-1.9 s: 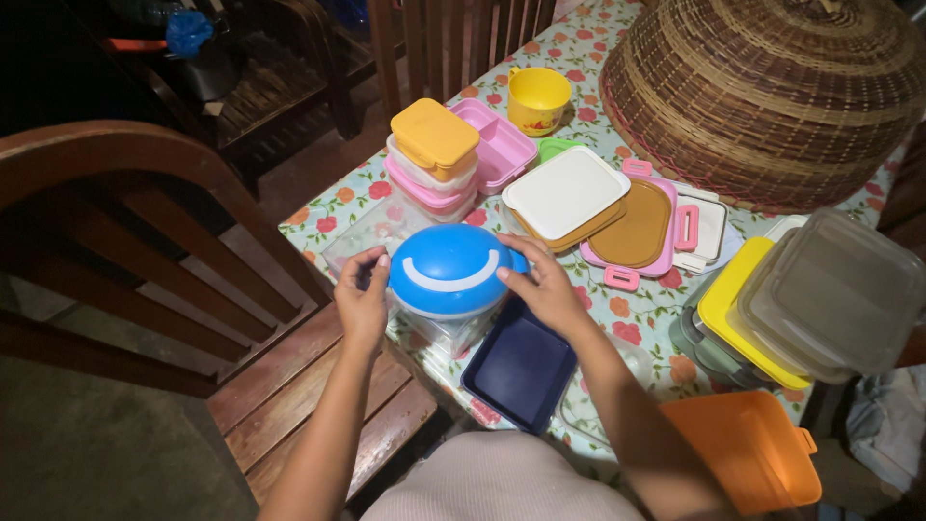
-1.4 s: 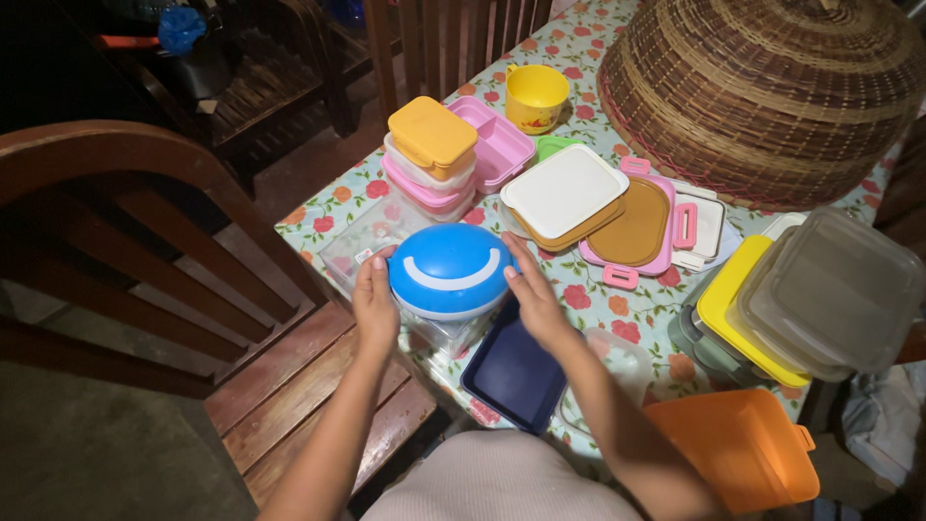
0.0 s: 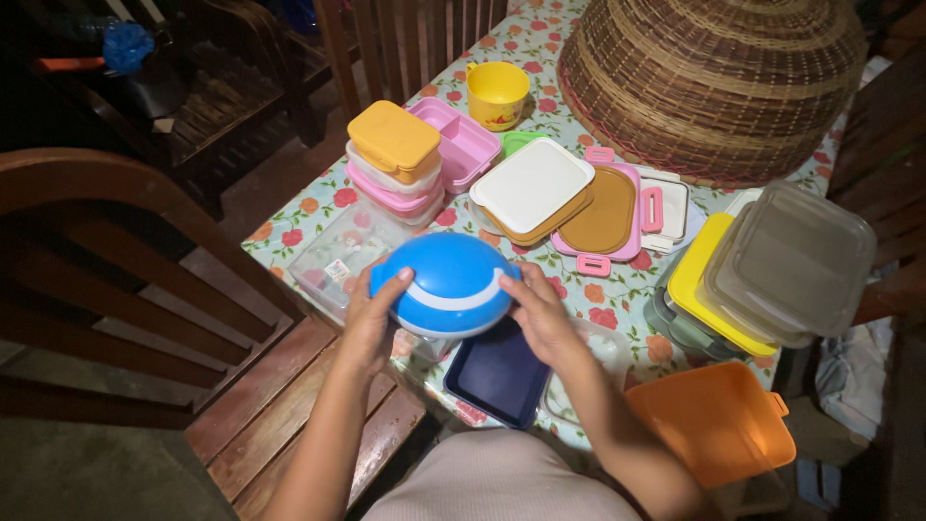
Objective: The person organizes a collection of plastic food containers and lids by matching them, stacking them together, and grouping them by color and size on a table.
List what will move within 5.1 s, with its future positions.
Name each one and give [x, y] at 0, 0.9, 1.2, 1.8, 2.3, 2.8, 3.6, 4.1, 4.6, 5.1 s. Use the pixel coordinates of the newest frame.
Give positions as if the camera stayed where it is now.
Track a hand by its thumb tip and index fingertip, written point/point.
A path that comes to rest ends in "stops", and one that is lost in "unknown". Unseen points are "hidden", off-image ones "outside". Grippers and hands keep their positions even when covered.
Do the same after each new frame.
blue oval lunch box: [446, 284] [473, 274] [386, 261] [348, 235] stops
navy rectangular container: [499, 373] [499, 373] [499, 373] [499, 373] [499, 373] [505, 354] [503, 356] [507, 354] [524, 331] [511, 378]
white lid with side latches: [664, 208] [664, 208] [664, 208] [664, 208] [664, 208] [664, 208] [663, 178] [706, 104] [606, 242] [528, 322]
left hand: [402, 273]/[395, 258] [465, 288]/[417, 261] [369, 262]/[335, 247] [316, 213]/[328, 219] [431, 302]/[404, 251] [488, 404]/[486, 362] [454, 383]/[442, 346] [451, 370]/[455, 349] [476, 342]/[471, 316] [469, 326]/[469, 326]
right hand: [510, 277]/[506, 266] [510, 292]/[516, 261] [448, 318]/[455, 271] [542, 327]/[549, 297] [542, 258]/[547, 247] [603, 229]/[664, 233] [661, 205]/[664, 210] [723, 155]/[751, 145] [641, 288]/[653, 271] [578, 375]/[564, 375]

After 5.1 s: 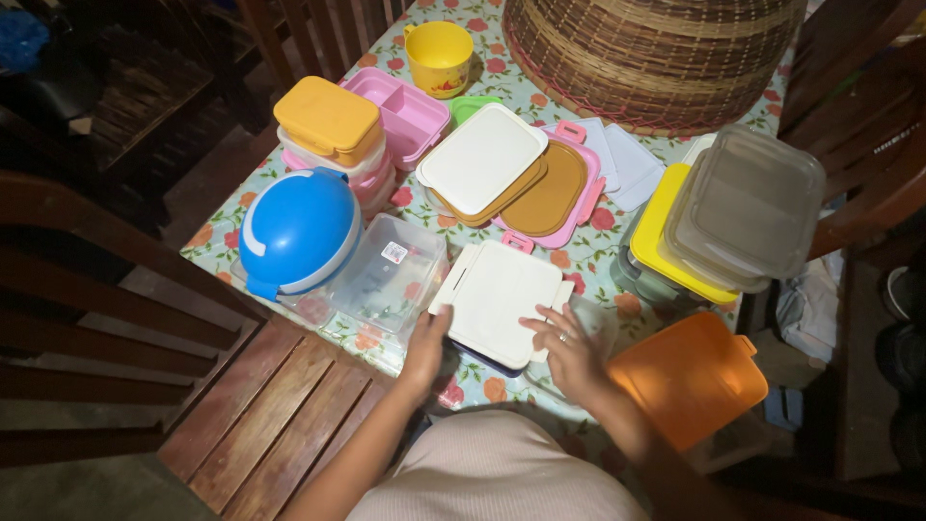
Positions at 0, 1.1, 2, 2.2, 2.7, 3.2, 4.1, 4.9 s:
navy rectangular container: [492, 357] [474, 384] [500, 381] [501, 387] hidden hidden hidden hidden
white lid with side latches: [501, 304] [489, 327] [508, 322] [511, 325] [511, 334] [515, 334] [518, 321] [517, 323]
small clear rectangular lid: [579, 347] [569, 254] [547, 183] stops
left hand: [444, 310]/[445, 309] [447, 351]/[446, 356] [471, 352]/[445, 314] [463, 331]/[451, 319] [458, 332]/[454, 325] [460, 331]/[457, 310] [469, 313]/[471, 300] [480, 309]/[477, 294]
right hand: [558, 346]/[544, 347] [594, 226]/[585, 214] [542, 315]/[560, 292] [552, 323]/[568, 297] [553, 331]/[571, 306] [555, 330]/[571, 302] [571, 275]/[545, 275] [556, 277]/[552, 278]

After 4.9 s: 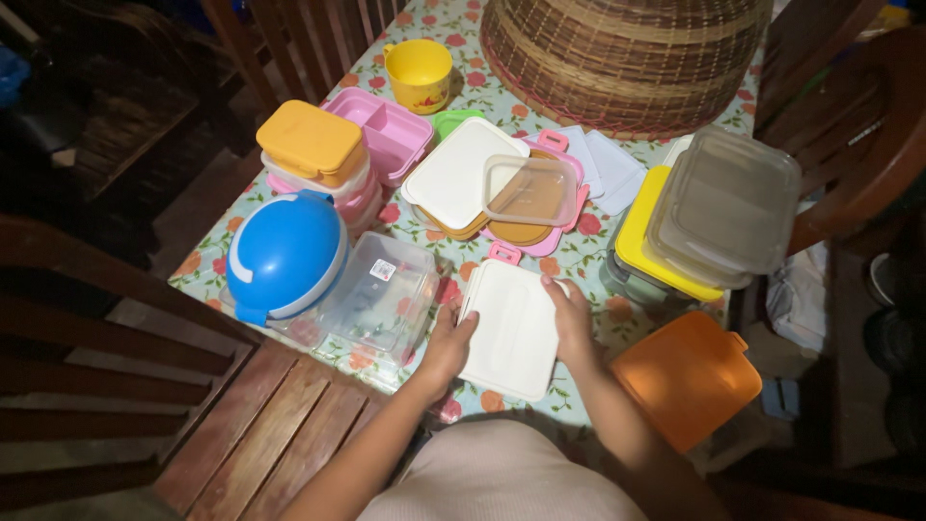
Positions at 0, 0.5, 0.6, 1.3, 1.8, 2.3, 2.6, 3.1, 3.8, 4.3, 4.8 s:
navy rectangular container: hidden [528, 263] [530, 261] hidden hidden [515, 288] [518, 287] [525, 293] hidden hidden hidden
white lid with side latches: [509, 329] [528, 328] [530, 331] [486, 304] [511, 286] [517, 333] [516, 335] [519, 343] [516, 333] [513, 320] [515, 314]
left hand: [472, 316]/[469, 301] [480, 283]/[491, 263] [487, 286]/[491, 258] [455, 288]/[438, 269] [452, 284]/[436, 265] [495, 331]/[469, 280] [494, 331]/[461, 251] [494, 331]/[482, 271] [473, 320]/[455, 334] [476, 327]/[449, 305] [468, 309]/[447, 279]
right hand: [548, 280]/[544, 280] [614, 257]/[558, 256] [611, 260]/[562, 257] [561, 285]/[532, 269] [556, 310]/[545, 293] [550, 338]/[563, 281] [545, 338]/[563, 285] [547, 341]/[567, 291] [583, 319]/[575, 312] [735, 293]/[735, 292] [738, 273]/[729, 274]

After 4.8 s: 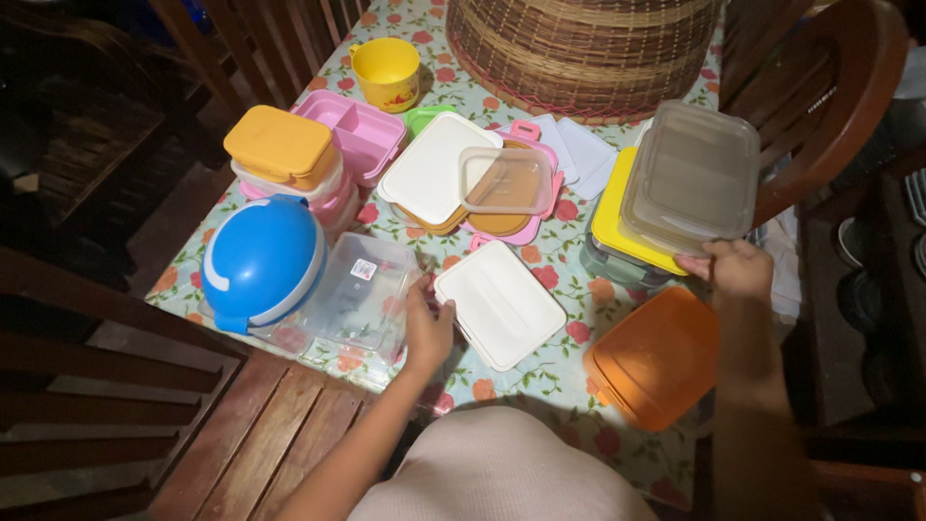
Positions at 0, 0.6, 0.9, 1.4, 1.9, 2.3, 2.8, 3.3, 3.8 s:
white lid with side latches: [499, 304] [478, 312] [455, 308] hidden hidden hidden [653, 243] [659, 232] [612, 236]
stack of translucent gray containers: [692, 178] [539, 261] [510, 279] [502, 289] [499, 283] [589, 187] [701, 160] [712, 149] [673, 156]
left hand: [452, 303]/[430, 276] [464, 309]/[438, 271] [456, 312]/[441, 272] [440, 312]/[466, 330] [457, 313]/[486, 319] [519, 214]/[539, 229] [632, 150]/[641, 200] [609, 169]/[618, 209] [608, 194]/[618, 216]
right hand: [711, 244]/[703, 246] [611, 307]/[601, 302] [568, 317]/[553, 310] [586, 295]/[558, 295] [556, 309]/[545, 294] [636, 260]/[624, 248] [719, 239]/[711, 221] [746, 240]/[739, 210] [728, 238]/[682, 227]

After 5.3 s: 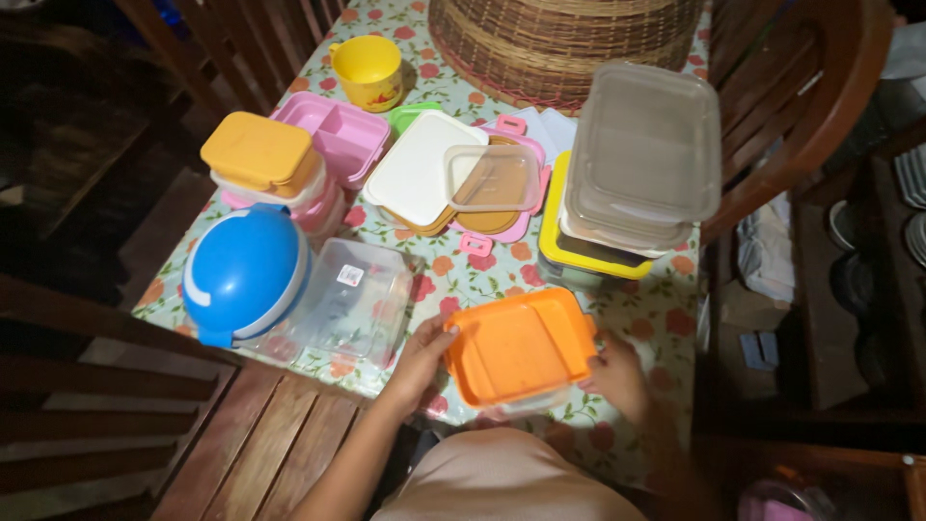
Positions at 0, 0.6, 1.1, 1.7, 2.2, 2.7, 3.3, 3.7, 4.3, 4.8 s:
small clear rectangular lid: [492, 178] [492, 178] [492, 178] [494, 171] [498, 139] [498, 150] stops
orange rectangular lid: [519, 346] [485, 330] stops
clear rectangular container: [517, 359] [459, 343] [458, 346] [446, 336] [441, 328] [392, 288] [364, 243] [380, 230] [374, 212] [356, 241]
flat white lid: [424, 166] [424, 166] [424, 166] [417, 173] [425, 142] [426, 166] stops
mustard brown lid: [425, 223] [425, 223] [425, 223] [432, 209] [424, 164] [444, 214] stops
left hand: [454, 329]/[459, 316] [465, 401]/[472, 389] [480, 409]/[475, 365] [470, 399]/[460, 364] [468, 394]/[463, 370] [426, 368]/[427, 361] [390, 342]/[403, 327] [407, 315]/[413, 301] [406, 300]/[413, 283] [386, 342]/[396, 320]
right hand: [589, 357]/[586, 339] [541, 351]/[553, 329] [469, 295]/[470, 269] [432, 201]/[425, 211] [470, 150]/[465, 155] [488, 235]/[497, 228] [418, 137]/[418, 121] [435, 112]/[439, 103] [443, 90]/[444, 91] [462, 10]/[465, 6]

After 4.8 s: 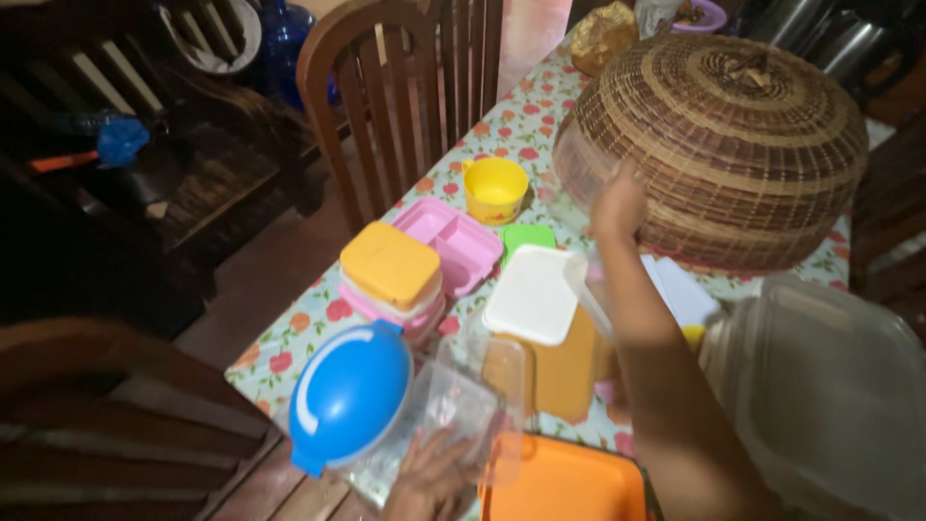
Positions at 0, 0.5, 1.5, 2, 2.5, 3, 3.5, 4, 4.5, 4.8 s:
clear rectangular container: [477, 410] [483, 425] [499, 467] [547, 490] [537, 483] outside [535, 504] [540, 518] [543, 481] [549, 487]
large clear rectangular lid: [582, 181] [501, 394] [505, 461] [548, 484] [538, 479] outside [535, 502] [540, 516] [543, 479] [550, 486]
left hand: [455, 492]/[473, 470] [442, 498]/[438, 464] [430, 473]/[434, 447] [505, 482]/[510, 466] [505, 497]/[491, 461] [540, 504]/[533, 479] [514, 440]/[524, 451] [522, 435]/[509, 461] [469, 412]/[505, 427] [497, 414]/[512, 399]
right hand: [618, 173]/[622, 169] [568, 368]/[559, 366] [579, 433]/[574, 428] [595, 452]/[584, 439] [626, 435]/[589, 445] [543, 469]/[557, 481] [586, 411]/[589, 440] [580, 436]/[565, 436] [588, 448]/[568, 435] [598, 462]/[583, 474]

